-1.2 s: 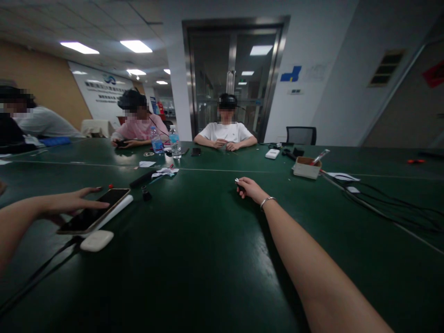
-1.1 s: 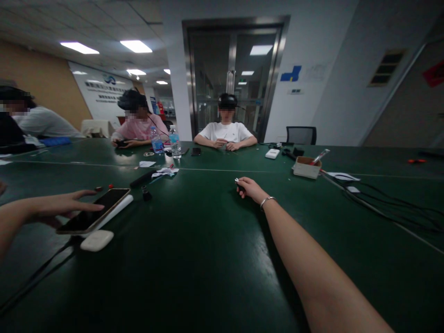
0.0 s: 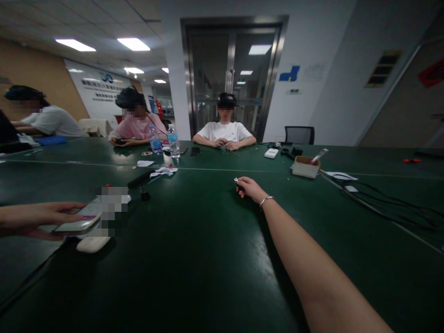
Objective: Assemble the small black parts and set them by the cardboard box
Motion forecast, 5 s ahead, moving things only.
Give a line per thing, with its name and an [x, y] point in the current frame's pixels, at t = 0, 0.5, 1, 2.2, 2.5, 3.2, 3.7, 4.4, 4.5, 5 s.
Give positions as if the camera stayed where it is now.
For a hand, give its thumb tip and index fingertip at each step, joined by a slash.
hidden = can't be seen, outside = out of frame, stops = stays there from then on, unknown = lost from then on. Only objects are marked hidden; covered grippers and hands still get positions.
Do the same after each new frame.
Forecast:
left hand: [82, 209]/[85, 208] [90, 197]/[84, 205] unknown

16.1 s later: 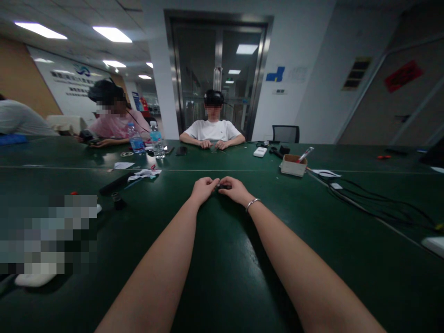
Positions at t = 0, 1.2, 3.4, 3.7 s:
small black plastic part: [223, 187] [271, 192] [309, 185] [310, 185]
small black cylindrical part: [118, 203] [118, 203] [123, 200] [181, 186]
left hand: [219, 179]/[214, 188] [216, 177]/[214, 187] [128, 198]/[125, 198] [183, 187]/[180, 186]
right hand: [219, 191]/[219, 185] [270, 187]/[271, 179] [299, 182]/[308, 181] [303, 185]/[310, 183]

